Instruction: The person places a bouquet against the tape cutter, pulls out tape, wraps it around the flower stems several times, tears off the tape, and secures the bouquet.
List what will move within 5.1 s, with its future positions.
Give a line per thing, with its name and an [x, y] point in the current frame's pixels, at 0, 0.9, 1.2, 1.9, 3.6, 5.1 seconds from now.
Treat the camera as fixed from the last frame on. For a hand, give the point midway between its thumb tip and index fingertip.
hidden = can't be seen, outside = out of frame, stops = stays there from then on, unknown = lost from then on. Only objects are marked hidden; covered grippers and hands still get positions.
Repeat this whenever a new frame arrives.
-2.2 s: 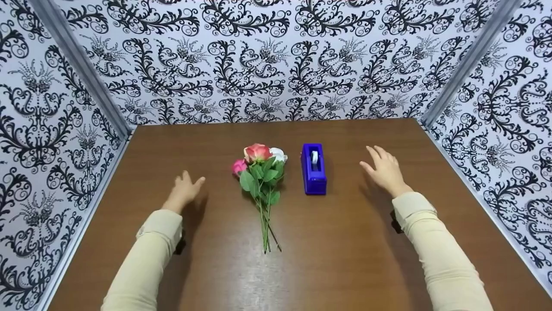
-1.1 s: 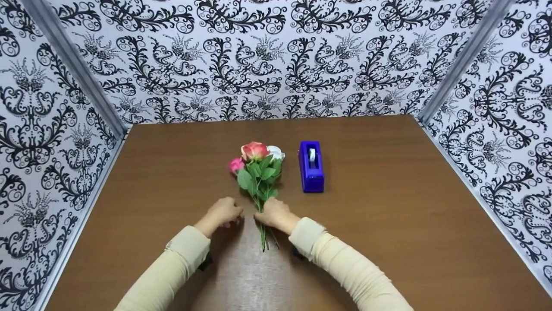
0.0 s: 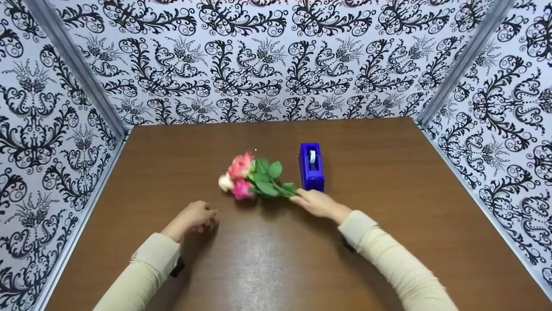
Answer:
bouquet of roses: [263, 181] [277, 214] stops
left hand: [217, 218] [216, 209] [248, 183] [299, 175] [312, 180] [310, 181]
right hand: [296, 203] [312, 218] [326, 185] [318, 185] [320, 169] unknown

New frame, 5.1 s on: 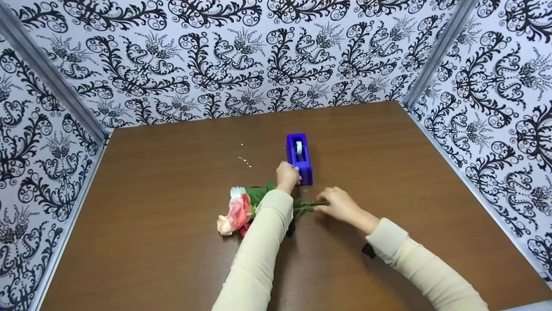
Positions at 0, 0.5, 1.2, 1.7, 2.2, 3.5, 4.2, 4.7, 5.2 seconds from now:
bouquet of roses: [254, 206] [252, 206] [254, 201] [256, 199] [257, 199] [249, 196] [257, 191] [249, 194] [250, 190]
left hand: [299, 172] [298, 171] [304, 183] [305, 206] [305, 204] [299, 208] [299, 200] [294, 201] [294, 196]

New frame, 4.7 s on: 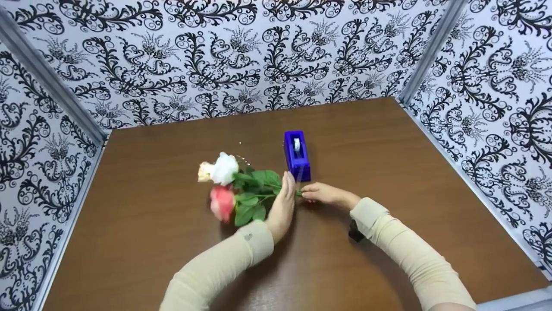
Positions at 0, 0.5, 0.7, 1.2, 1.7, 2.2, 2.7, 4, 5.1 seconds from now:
bouquet of roses: [248, 187] [247, 183] [244, 178] [253, 162] [258, 153] [250, 156] [249, 160] [249, 177] [251, 186]
left hand: [293, 197] [293, 192] [286, 182] [284, 178] [288, 174] [289, 173] [292, 173] [297, 171] [295, 177]
right hand: [304, 200] [300, 198] [301, 198] [301, 197] [297, 193] [298, 188] [304, 186] [309, 178] [310, 182]

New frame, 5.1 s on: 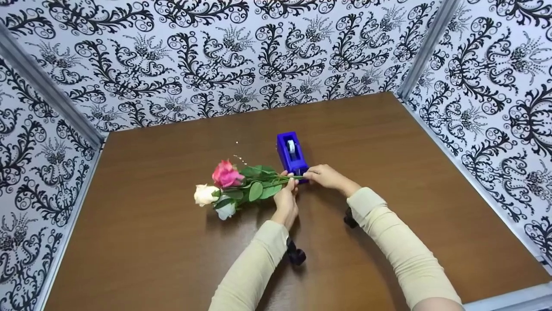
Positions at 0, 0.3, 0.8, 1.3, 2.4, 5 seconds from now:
bouquet of roses: [248, 186] [244, 178] [233, 177] [235, 164] [237, 171] [238, 176]
blue tape dispenser: [292, 157] [292, 157] [286, 160] [281, 158] [278, 161] [287, 162]
left hand: [292, 176] [289, 176] [276, 176] [281, 173] [286, 178] [286, 170]
right hand: [307, 180] [304, 182] [292, 186] [293, 185] [295, 184] [297, 189]

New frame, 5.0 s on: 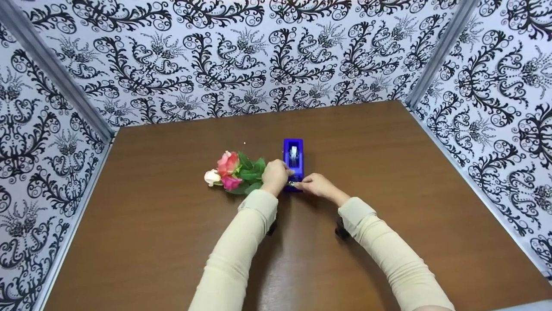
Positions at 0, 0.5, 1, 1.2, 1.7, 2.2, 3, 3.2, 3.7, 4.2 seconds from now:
bouquet of roses: [245, 175] [244, 181] [242, 177] [238, 169] [229, 165] [229, 160] [230, 148] [230, 148] [244, 143] [240, 146]
right hand: [303, 191] [300, 200] [301, 195] [295, 191] [285, 183] [285, 175] [285, 179] [284, 179] [278, 186] [279, 184]

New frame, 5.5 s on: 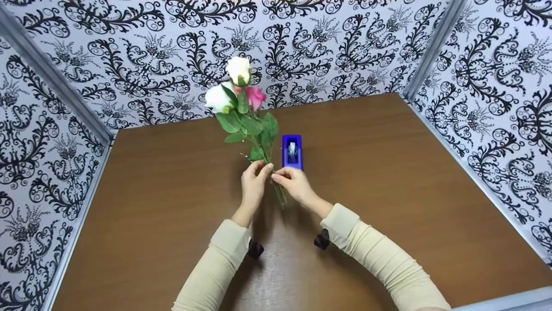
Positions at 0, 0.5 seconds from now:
bouquet of roses: [248, 126] [225, 120]
left hand: [272, 167] [246, 165]
right hand: [275, 179] [305, 159]

